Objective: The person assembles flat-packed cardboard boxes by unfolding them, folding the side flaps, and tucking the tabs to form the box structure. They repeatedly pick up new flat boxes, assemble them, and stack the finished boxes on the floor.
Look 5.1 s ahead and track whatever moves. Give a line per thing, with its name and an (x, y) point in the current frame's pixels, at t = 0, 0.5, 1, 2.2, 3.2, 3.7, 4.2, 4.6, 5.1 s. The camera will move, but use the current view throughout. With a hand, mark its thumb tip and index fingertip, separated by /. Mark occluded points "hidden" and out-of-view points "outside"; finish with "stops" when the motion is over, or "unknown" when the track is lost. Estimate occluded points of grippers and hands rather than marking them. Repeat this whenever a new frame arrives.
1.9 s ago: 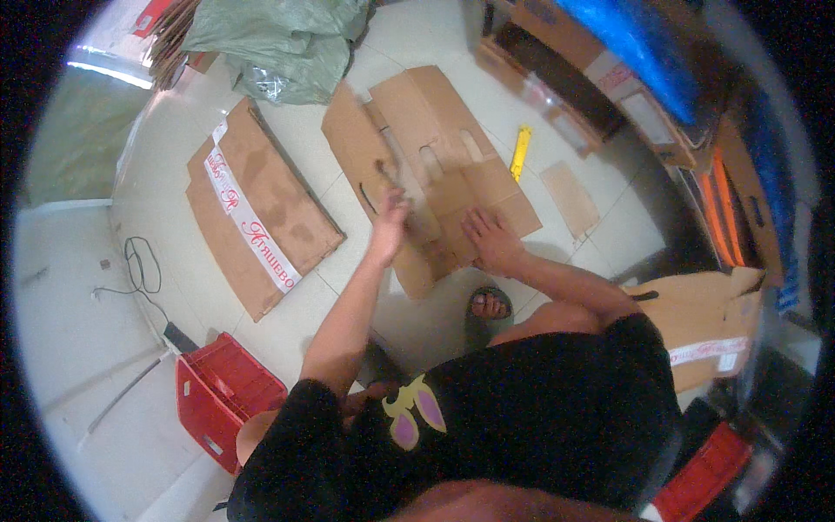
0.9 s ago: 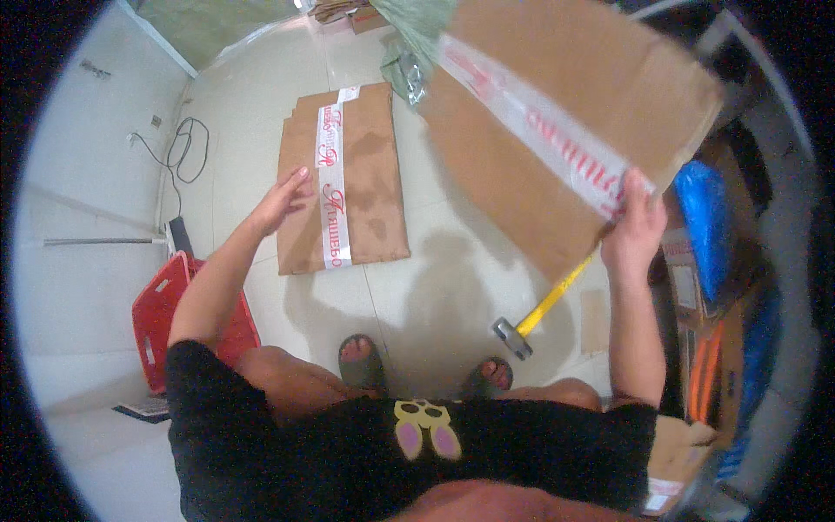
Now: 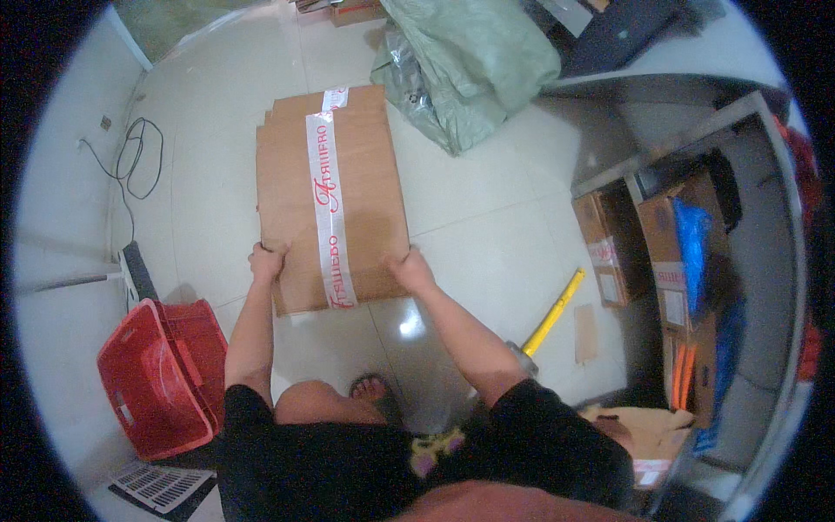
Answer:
flattened cardboard box with printed tape: (330, 198) (329, 194) (328, 200) (363, 287) (296, 324) (306, 305) (328, 232) (347, 196) (337, 201)
stained flattened cardboard boxes: hidden hidden hidden hidden (335, 253) (322, 202) hidden hidden hidden
left hand: (287, 244)/(260, 248) (257, 242)/(252, 243) (261, 227)/(258, 226) (276, 289)/(254, 285) (211, 218)/(226, 216) (143, 309)/(169, 288) (228, 210)/(229, 199) (301, 196)/(276, 180) (284, 234)/(290, 236)
right hand: (384, 257)/(403, 253) (375, 271)/(404, 246) (364, 259)/(393, 239) (423, 347)/(422, 331) (415, 396)/(405, 375) (414, 362)/(416, 339) (403, 305)/(418, 278) (397, 250)/(422, 226) (383, 218)/(402, 187)

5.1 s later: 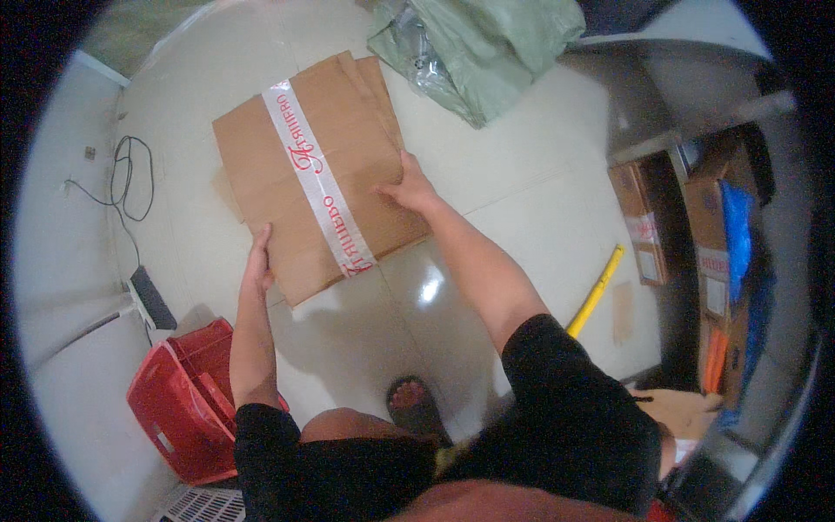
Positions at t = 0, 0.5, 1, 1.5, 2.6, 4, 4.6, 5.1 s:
flattened cardboard box with printed tape: (320, 176) (318, 148) (319, 106) stops
blue plastic bag: (737, 238) (737, 238) (737, 238) hidden (779, 264) stops
cardboard tray box with handle slots: (718, 241) (718, 241) (718, 241) (718, 241) (732, 141) (571, 142) (499, 216) (516, 218)
left hand: (267, 224)/(278, 222) (265, 209)/(285, 212) (244, 119)/(229, 109) (511, 47)/(534, 19) (453, 179)/(460, 153) (467, 141)/(465, 134) (461, 211)/(451, 167) (494, 201)/(477, 202)
right hand: (378, 189)/(399, 148) (379, 159)/(405, 126) (712, 81)/(746, 72) unknown

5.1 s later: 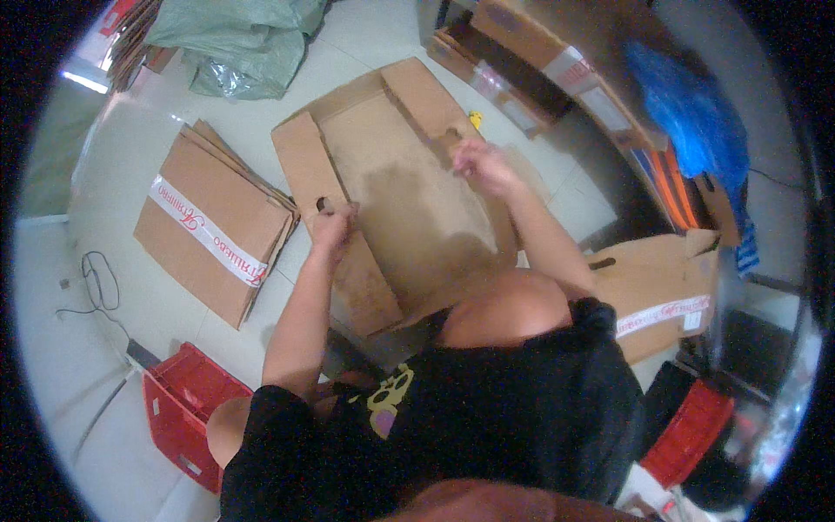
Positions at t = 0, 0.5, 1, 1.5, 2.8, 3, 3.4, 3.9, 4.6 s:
cardboard tray box with handle slots: (398, 196) (403, 196) (407, 205) (402, 188) (402, 175) (405, 181) (408, 179) (417, 175) (413, 185)
left hand: (355, 206)/(347, 211) (274, 232)/(250, 220) (363, 285)/(355, 261) (401, 292)/(394, 264) (382, 241)/(381, 220) (311, 179)/(311, 148) (338, 127)/(342, 110) (358, 98)/(352, 94) (364, 106)/(363, 97)
right hand: (459, 155)/(453, 152) (548, 162)/(543, 165) (481, 291)/(479, 271) (467, 261)/(451, 249) (458, 228)/(463, 200) (467, 173)/(476, 144) (477, 175)/(481, 148) (485, 174)/(488, 147) (573, 157)/(589, 136)

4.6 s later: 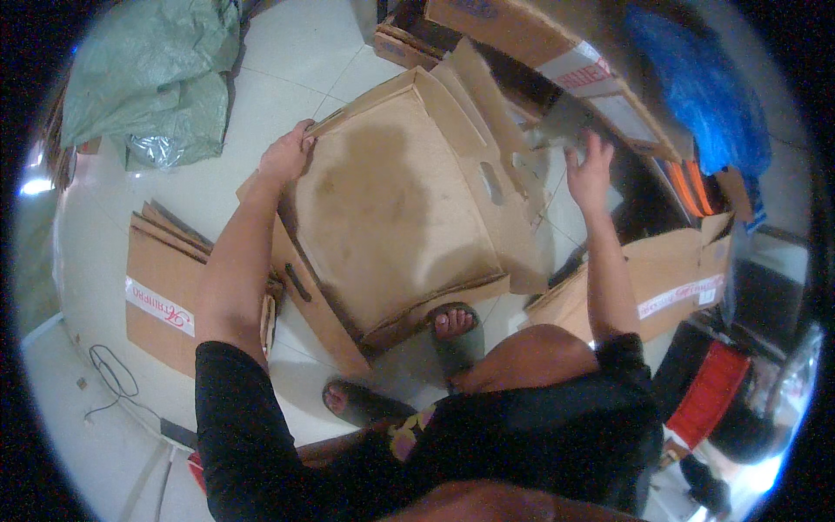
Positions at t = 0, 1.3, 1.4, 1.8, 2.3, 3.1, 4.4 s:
cardboard tray box with handle slots: (391, 215) (394, 227) (393, 228) (396, 228) (384, 236) (389, 228) (373, 230)
left hand: (312, 137)/(308, 125) (369, 194)/(365, 154) (374, 195)/(368, 155) (377, 188)/(370, 152) (367, 148)/(362, 148) (413, 111)/(377, 101) (332, 102)/(347, 100)
right hand: (572, 154)/(589, 125) (431, 147)/(433, 113) (451, 148)/(457, 112) (481, 174)/(483, 172) (416, 223)/(419, 192) (488, 271)/(501, 242) (476, 251)/(479, 260)

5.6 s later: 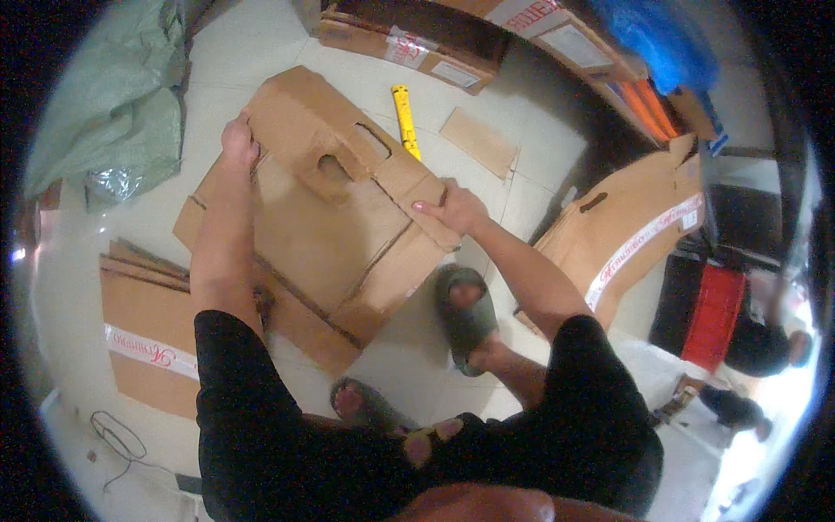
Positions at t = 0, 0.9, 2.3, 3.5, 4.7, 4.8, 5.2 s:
cardboard tray box with handle slots: (320, 215) (298, 224) (328, 206) (180, 349) stops
stained cardboard tray box: (548, 26) (548, 26) (548, 26) (548, 26) (402, 201) (406, 189) (379, 200)
left hand: (249, 112)/(253, 112) (303, 292)/(299, 280) (377, 213)/(373, 194) (205, 343)/(178, 348) (343, 323)/(359, 315) (335, 323)/(353, 314) (324, 322)/(345, 316)
right hand: (417, 204)/(450, 186) (348, 207)/(339, 161) (394, 270)/(414, 265) (238, 264)/(197, 262) (398, 400)/(371, 375) (390, 402)/(368, 379) (384, 398)/(371, 381)

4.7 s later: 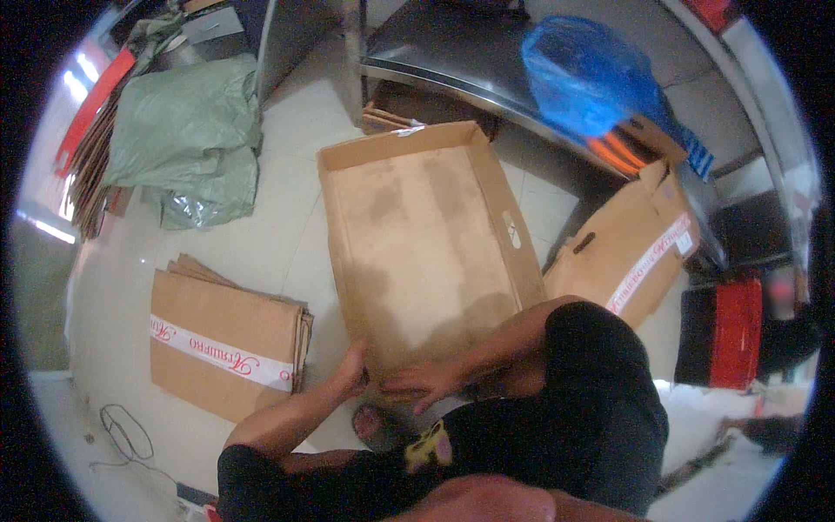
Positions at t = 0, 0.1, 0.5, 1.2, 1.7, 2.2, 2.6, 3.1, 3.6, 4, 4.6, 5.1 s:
stained cardboard tray box: (424, 254) (425, 246) (396, 264) (395, 261) (403, 257) (409, 270) (393, 256) (378, 247) (407, 206) (446, 228) (454, 216) (446, 218)
left hand: (371, 341)/(385, 340) (364, 341)/(380, 339) (355, 344)/(373, 343) (354, 319)/(351, 311) (385, 346)/(383, 351) (391, 366)/(369, 343) (347, 332)/(322, 309) (397, 353)/(371, 328) (319, 245)/(293, 234) (349, 277)/(354, 283) (333, 279)/(328, 278) (376, 312)/(358, 298)
right hand: (411, 411)/(391, 391) (404, 409)/(387, 392) (398, 401)/(389, 393) (433, 384)/(423, 379) (488, 294)/(481, 271) (516, 328)/(522, 325) (501, 264)/(510, 247) (462, 169)/(460, 162) (436, 301)/(432, 285) (436, 294)/(441, 286) (378, 320)/(364, 295) (439, 334)/(425, 329)

